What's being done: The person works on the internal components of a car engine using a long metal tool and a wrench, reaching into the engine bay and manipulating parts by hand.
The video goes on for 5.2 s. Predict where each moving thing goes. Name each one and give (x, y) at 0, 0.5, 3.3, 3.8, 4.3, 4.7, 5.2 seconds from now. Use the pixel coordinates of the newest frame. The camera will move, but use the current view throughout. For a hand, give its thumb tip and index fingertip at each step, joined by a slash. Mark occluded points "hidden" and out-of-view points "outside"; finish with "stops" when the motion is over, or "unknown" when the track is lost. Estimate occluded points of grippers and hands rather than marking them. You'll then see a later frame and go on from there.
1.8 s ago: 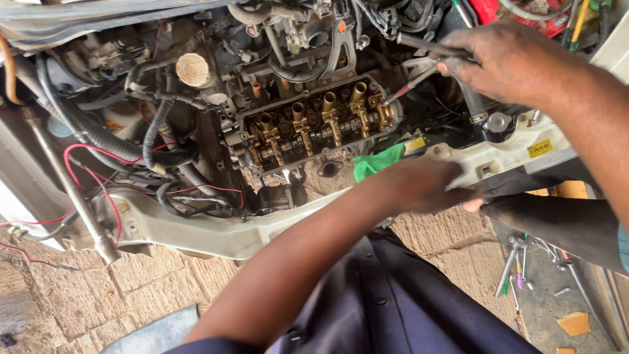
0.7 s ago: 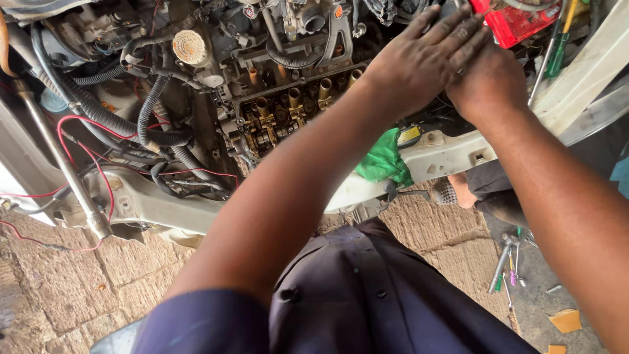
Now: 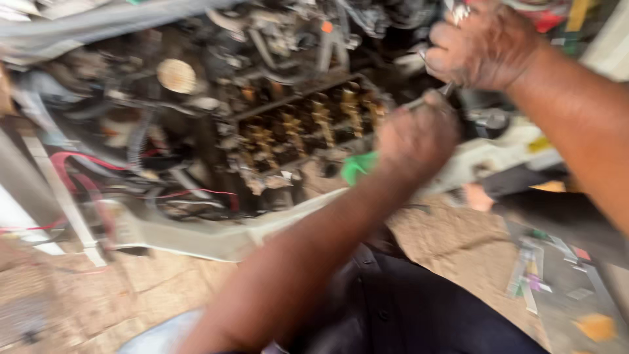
long metal T-handle socket wrench with red band: (434, 95) (442, 92) hidden (408, 74) (423, 50) (435, 44) (415, 66)
left hand: (446, 100)/(435, 76) (520, 175)/(471, 122) (431, 38)/(433, 33) (414, 30)/(410, 29) (421, 60)/(404, 58) (433, 55)/(415, 64) (373, 145)/(362, 155)
right hand: (440, 66)/(452, 57) (456, 88)/(457, 85) (433, 44)/(455, 39) (415, 57)/(437, 36) (417, 43)/(428, 20) (439, 37)/(449, 18) (426, 54)/(417, 32)

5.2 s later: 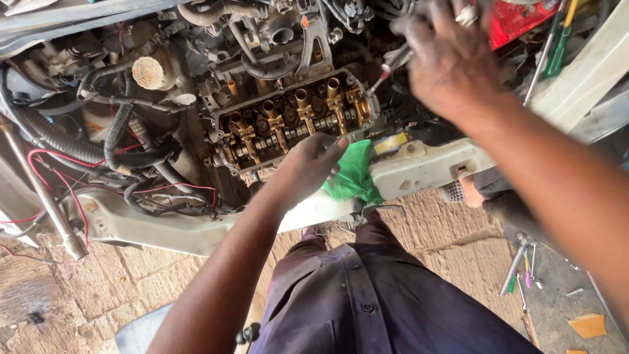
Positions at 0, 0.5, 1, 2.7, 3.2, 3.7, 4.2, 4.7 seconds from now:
long metal T-handle socket wrench with red band: (398, 60) (392, 67) (412, 103) (417, 82) (415, 86) (421, 51) (443, 84) (452, 76)
left hand: (349, 141)/(342, 149) (332, 166)/(328, 165) (331, 165)/(324, 166) (425, 52)/(440, 29) (435, 81)/(450, 52) (425, 68)/(419, 74) (478, 100)/(462, 94) (466, 75)/(454, 70)
right hand: (411, 48)/(402, 24) outside/(416, 14) (444, 45)/(425, 74) (419, 71)/(459, 40) (445, 80)/(461, 76) (441, 54)/(452, 43) (465, 64)/(469, 39) (496, 103)/(486, 92)

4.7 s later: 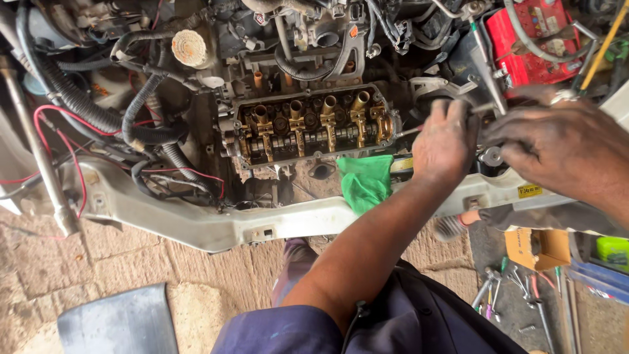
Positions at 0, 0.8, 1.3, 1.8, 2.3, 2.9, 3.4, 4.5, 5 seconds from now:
long metal T-handle socket wrench with red band: (462, 115) (458, 121) (452, 125) (457, 114) (455, 114) (450, 116) (449, 101) (439, 94) (423, 91)
left hand: (474, 116)/(463, 109) (490, 129)/(466, 116) (495, 133)/(486, 115) (481, 117)/(469, 105) (484, 118)/(465, 103) (486, 110)/(473, 96) (496, 96)/(483, 83) (471, 92)/(460, 84) (462, 90)/(450, 71)
right hand: (500, 148)/(492, 136) (500, 138)/(508, 128) (509, 125)/(517, 121) (508, 120)/(515, 116) (500, 112)/(510, 116) (517, 72)/(517, 78) (503, 85)/(509, 68) (501, 80)/(533, 65) (476, 114)/(470, 89)

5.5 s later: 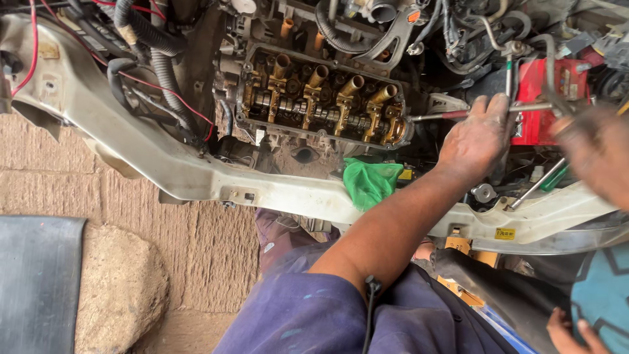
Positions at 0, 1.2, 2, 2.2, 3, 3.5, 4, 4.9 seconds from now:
left hand: (512, 120)/(504, 108) (507, 113)/(499, 102) (512, 114)/(506, 102) (520, 120)/(511, 113) (523, 103)/(514, 100) (535, 108)/(523, 100) (512, 121)/(503, 110) (502, 113)/(496, 95)
right hand: (541, 132)/(547, 136) (585, 264)/(585, 283) (584, 235)/(586, 253) (568, 209)/(581, 221) (578, 152)/(584, 156) (586, 128)/(585, 129) (556, 123)/(568, 116) (512, 143)/(517, 127)

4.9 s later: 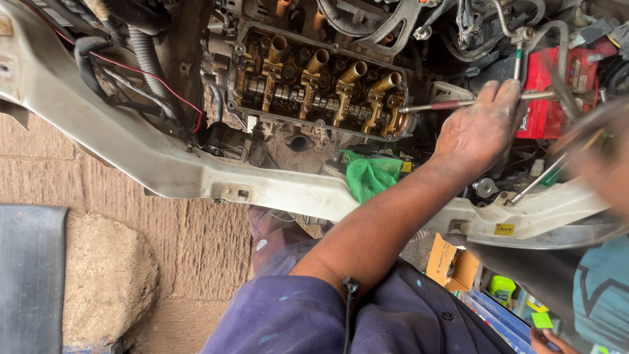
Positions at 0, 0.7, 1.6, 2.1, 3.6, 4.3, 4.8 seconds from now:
long metal T-handle socket wrench with red band: (482, 101) (482, 107) (483, 102) (483, 107) (478, 139) stops
left hand: (517, 111)/(511, 91) (515, 115)/(518, 94) (528, 108)/(516, 94) (532, 113)/(519, 102) (507, 156)/(503, 138) (499, 155)/(502, 136) (504, 153)/(505, 134)
right hand: (528, 146)/(535, 129) (573, 114)/(567, 124) (592, 101)/(586, 114) (601, 121)/(592, 143) (548, 176)/(555, 187) (576, 154)/(566, 175) (574, 154)/(577, 170)

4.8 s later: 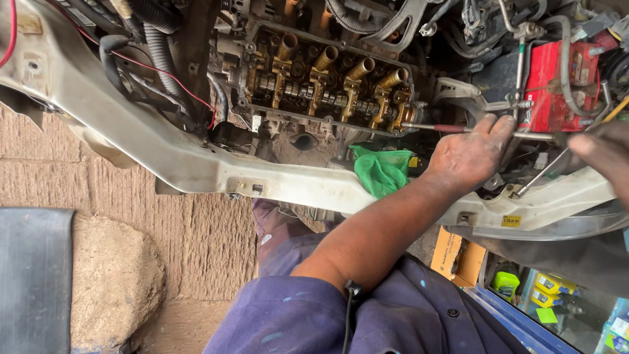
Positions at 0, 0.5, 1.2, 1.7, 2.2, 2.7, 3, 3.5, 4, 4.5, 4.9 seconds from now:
long metal T-handle socket wrench with red band: (480, 131) (478, 134) (464, 106) (459, 105) (459, 102) (460, 105) (464, 104) (464, 103) (462, 124) (450, 122) (447, 120)
left hand: (506, 147)/(508, 128) (507, 148)/(507, 130) (500, 122)/(497, 96) (492, 123)/(489, 96) (488, 119)/(491, 96) (489, 124)/(495, 98) (498, 123)/(499, 93) (489, 120)/(495, 91) (500, 144)/(499, 114) (489, 136)/(482, 119) (480, 129)/(474, 108)
right hand: (574, 149)/(577, 164) (609, 138)/(597, 174) (587, 108)/(569, 127) (531, 94)/(539, 99) (549, 113)/(556, 124) (571, 110)/(575, 133) (571, 96)/(571, 120) (570, 110)/(565, 134) (580, 143)/(570, 167) (560, 155)/(538, 167) (557, 115)/(534, 118)

